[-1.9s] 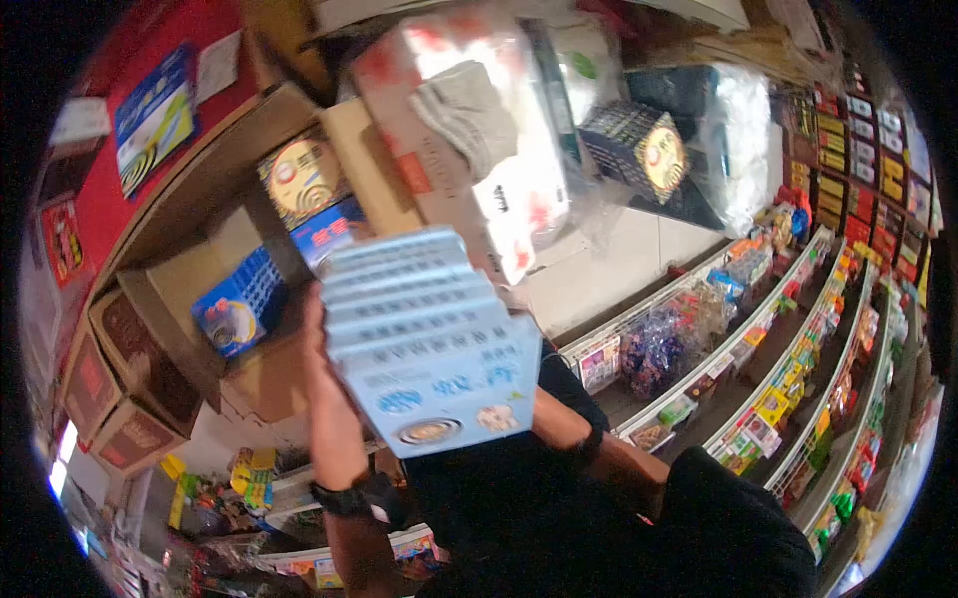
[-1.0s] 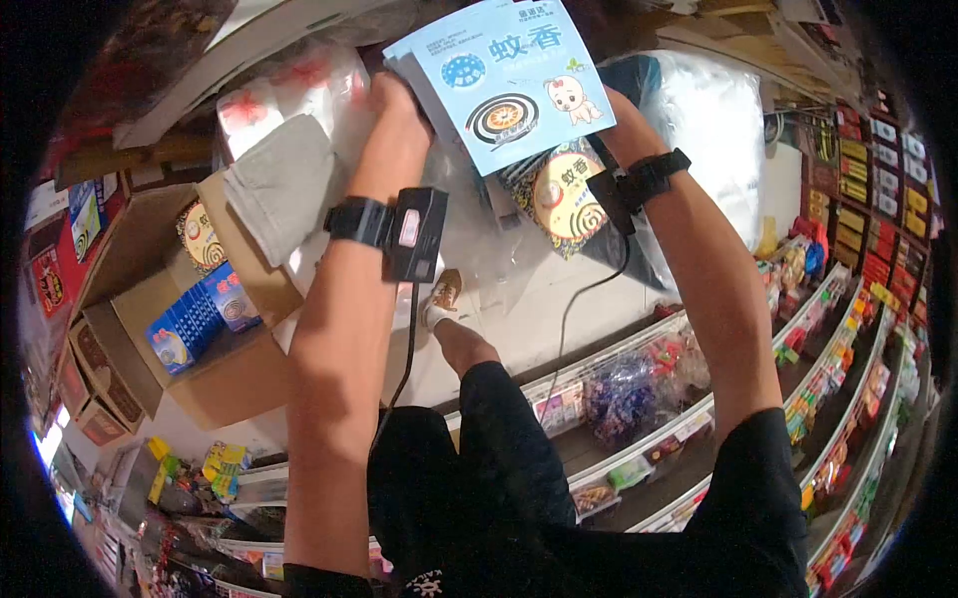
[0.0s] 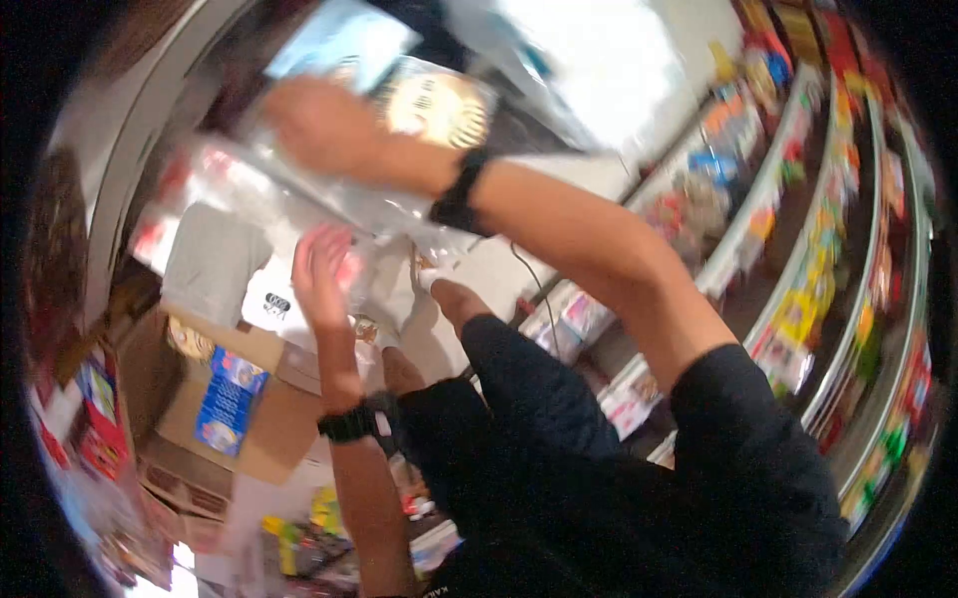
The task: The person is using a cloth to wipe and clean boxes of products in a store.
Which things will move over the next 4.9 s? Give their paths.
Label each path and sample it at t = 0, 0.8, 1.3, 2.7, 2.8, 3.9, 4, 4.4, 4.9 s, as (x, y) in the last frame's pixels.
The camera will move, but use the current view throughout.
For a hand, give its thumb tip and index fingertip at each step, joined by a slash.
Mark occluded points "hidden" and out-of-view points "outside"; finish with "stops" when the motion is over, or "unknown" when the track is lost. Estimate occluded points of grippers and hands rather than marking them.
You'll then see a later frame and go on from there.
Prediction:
gray cloth: (210, 263) (210, 263) (210, 263) (212, 290) (221, 337) (312, 439) (329, 417) (407, 391) (365, 407)
navy and gold mosquito coil box: (434, 108) (434, 108) (434, 108) (434, 108) (434, 108) (434, 108) (434, 108) (444, 115) (460, 128)
left hand: (325, 216)/(336, 201) (329, 543)/(323, 515) (367, 539)/(366, 512) (211, 321)/(201, 317) (220, 372)/(211, 355) (271, 443)/(294, 382) (299, 410)/(308, 343) (342, 429)/(349, 373) (321, 485)/(313, 426)
right hand: (311, 91)/(312, 75) outside outside (564, 397)/(578, 382) (512, 431)/(527, 391) (348, 523)/(322, 466) (421, 356)/(419, 306) (455, 169)/(448, 72) (467, 142)/(493, 79)

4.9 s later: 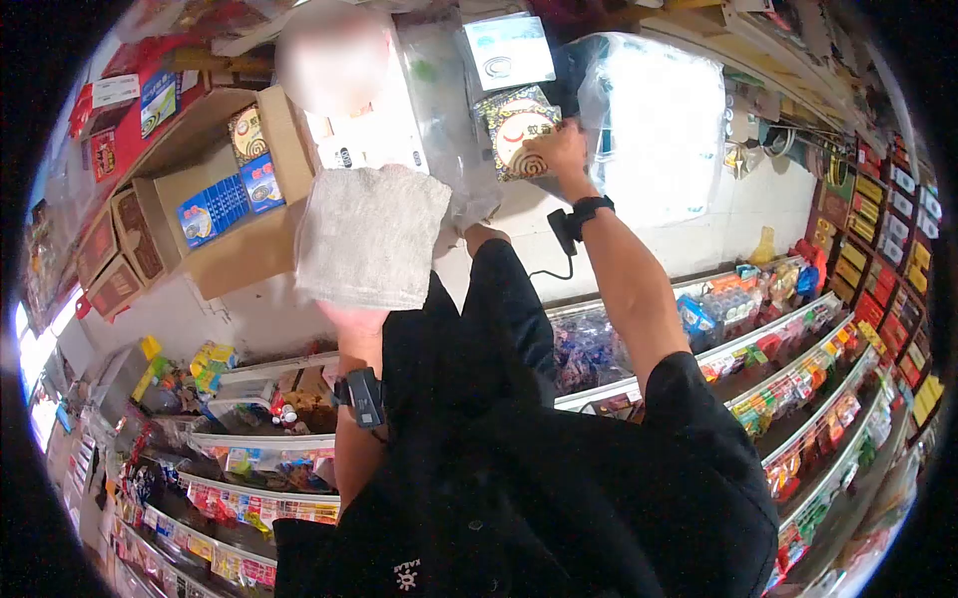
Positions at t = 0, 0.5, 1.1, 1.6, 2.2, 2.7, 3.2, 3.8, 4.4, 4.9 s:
gray cloth: (371, 238) (165, 363) (229, 383) (276, 361) (230, 377) (185, 391) (149, 376) (168, 401) (166, 364) (165, 378)
navy and gold mosquito coil box: (524, 138) (532, 135) (487, 195) (466, 189) (351, 253) (319, 305) (260, 314) (290, 305) (316, 319) (304, 313)
left hand: (303, 269)/(336, 224) (245, 271)/(266, 234) (291, 255)/(317, 240) (346, 264)/(357, 214) (295, 330)/(285, 278) (237, 306)/(284, 297) (216, 312)/(238, 318) (213, 315)/(236, 313) (212, 287)/(259, 274) (201, 291)/(237, 273)
right hand: (523, 145)/(563, 119) (529, 148)/(553, 154) (487, 235)/(503, 204) (427, 239)/(433, 214) (312, 306)/(320, 280) (273, 357)/(274, 317) (218, 378)/(197, 336) (235, 353)/(221, 311) (261, 371)/(284, 328) (250, 371)/(248, 333)

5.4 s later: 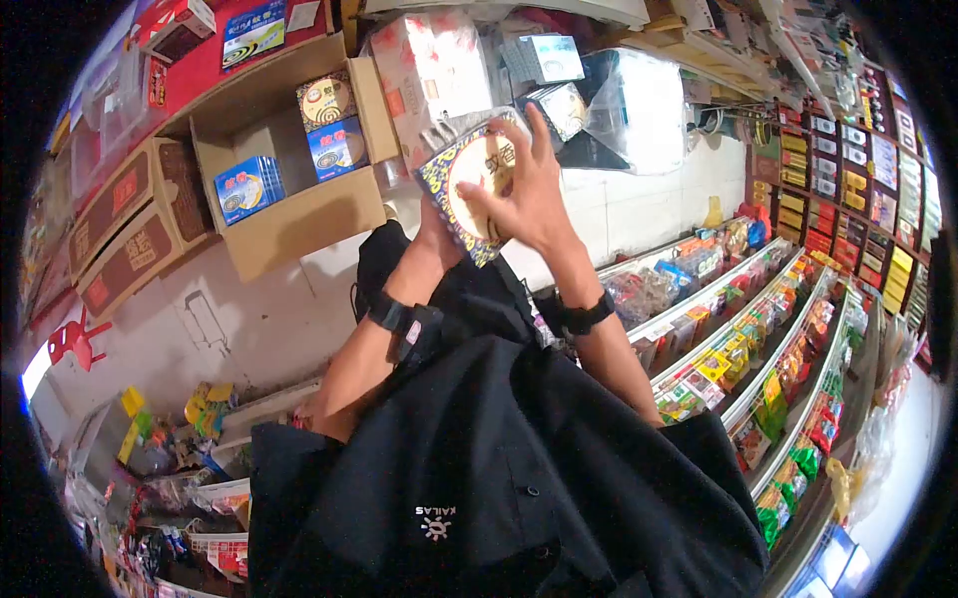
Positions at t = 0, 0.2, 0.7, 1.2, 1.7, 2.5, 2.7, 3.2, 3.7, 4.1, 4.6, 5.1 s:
gray cloth: (449, 129) (442, 140) (456, 195) (456, 210) (438, 195) (469, 180) (458, 190) (451, 172) (452, 176) (450, 190) (436, 166) (457, 191)
navy and gold mosquito coil box: (476, 185) (474, 193) (515, 165) (493, 175) (507, 180) (500, 191) (468, 182) (500, 197) (515, 156) (508, 144) (499, 200) (513, 164)
left hand: (426, 158)/(491, 150) (432, 161)/(490, 154) (426, 171)/(473, 159) (427, 180)/(479, 169) (428, 174)/(473, 165) (443, 163)/(483, 164) (439, 165)/(479, 165) (465, 180)/(460, 176) (443, 156)/(467, 150) (450, 172)/(462, 172) (445, 160)/(442, 148) (435, 174)/(452, 176)
right hand: (466, 190)/(500, 128) (472, 188)/(512, 129) (482, 186)/(535, 116) (478, 181)/(521, 118) (528, 181)/(556, 143) (518, 191)/(512, 155) (500, 200)/(497, 183) (513, 191)/(518, 166) (524, 179)/(546, 158) (524, 169)/(540, 153) (516, 211)/(532, 189) (527, 191)/(543, 179)

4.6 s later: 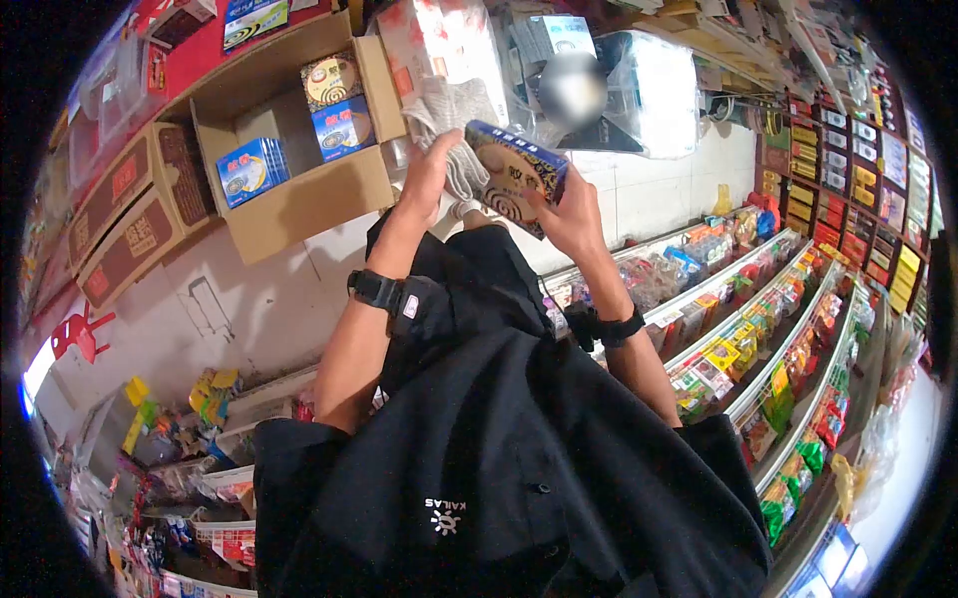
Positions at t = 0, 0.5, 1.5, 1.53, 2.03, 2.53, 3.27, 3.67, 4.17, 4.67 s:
gray cloth: (448, 141) (469, 167) (479, 196) (466, 188) (337, 229) (258, 256) (254, 263) (257, 257) (268, 264) (266, 261)
navy and gold mosquito coil box: (513, 176) (528, 139) (504, 123) (500, 126) (414, 137) (270, 109) (298, 123) (293, 142) (286, 155) (293, 159)
left hand: (457, 134)/(453, 122) (447, 148)/(464, 151) (476, 173)/(487, 173) (465, 172)/(474, 171) (321, 231)/(325, 218) (246, 267)/(256, 259) (246, 269)/(258, 266) (247, 265)/(257, 262) (257, 273)/(268, 269) (253, 267)/(266, 265)
right hand: (531, 188)/(548, 165) (543, 166)/(560, 155) (504, 164)/(517, 143) (503, 168)/(515, 146) (442, 150)/(444, 127) (285, 112)/(287, 95) (290, 109)/(288, 103) (300, 134)/(297, 129) (281, 170)/(298, 149) (302, 160)/(297, 150)

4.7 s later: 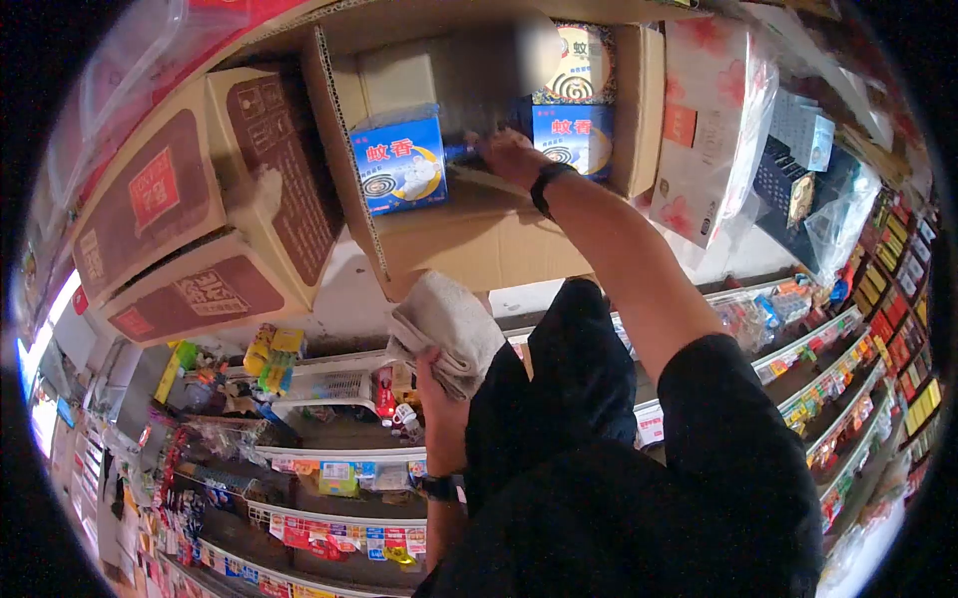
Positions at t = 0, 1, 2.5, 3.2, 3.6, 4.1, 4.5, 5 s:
gray cloth: (445, 332) (451, 324) (713, 316) (726, 320) (732, 410) (769, 432) (780, 423) (724, 454)
navy and gold mosquito coil box: (801, 199) (801, 199) (802, 208) (755, 368) (735, 408) (770, 422) (807, 392) (756, 403)
left hand: (429, 346)/(437, 329) (438, 341)/(441, 322) (716, 338)/(697, 318) (721, 347)/(733, 340) (726, 442)/(728, 412) (763, 468)/(760, 420) (778, 446)/(785, 411) (729, 454)/(754, 433)
right hand: (483, 156)/(474, 136) (460, 137)/(457, 125) (796, 208)/(825, 190) (734, 418)/(771, 368) (766, 428)/(750, 369) (787, 445)/(772, 391) (798, 425)/(789, 375) (803, 410)/(804, 377)

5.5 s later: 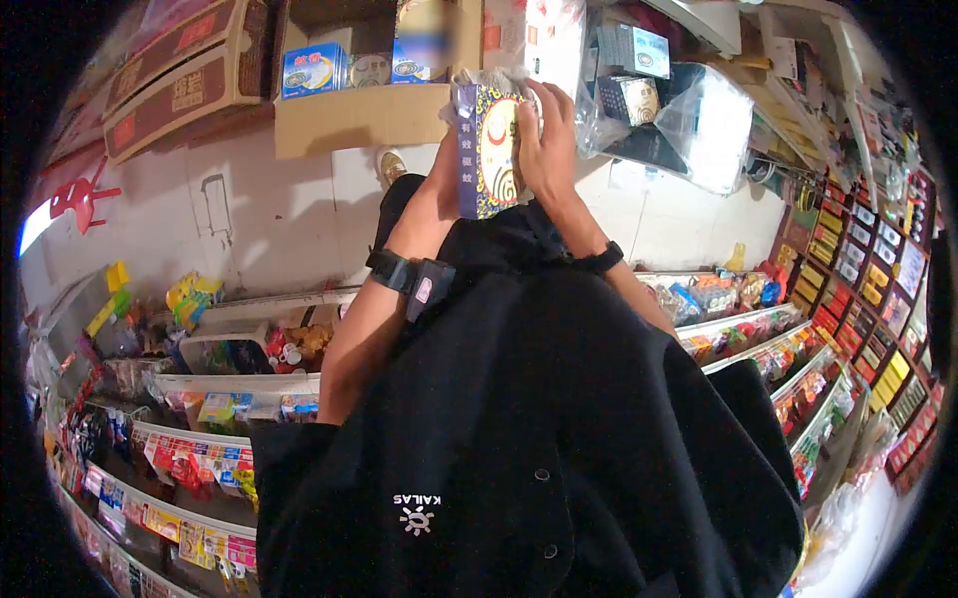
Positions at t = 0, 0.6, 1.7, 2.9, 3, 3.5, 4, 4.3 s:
gray cloth: (479, 78) (459, 152) (450, 122) (443, 118) (459, 119) (457, 113) (526, 114) (510, 87)
navy and gold mosquito coil box: (493, 149) (518, 135) (515, 117) (520, 90) (519, 85) (505, 139) (568, 99) (553, 122)
left hand: (473, 107)/(520, 112) (445, 141)/(480, 138) (459, 124)/(456, 112) (460, 111)/(447, 101) (478, 117)/(459, 100) (478, 126)/(469, 101) (523, 147)/(519, 121) (529, 120)/(524, 99)
right hand: (520, 108)/(536, 85) (503, 180)/(524, 94) (529, 109)/(550, 112) (537, 100)/(561, 100) (537, 99)/(562, 98) (489, 189)/(491, 99) (577, 83)/(531, 70) (563, 102)/(536, 97)

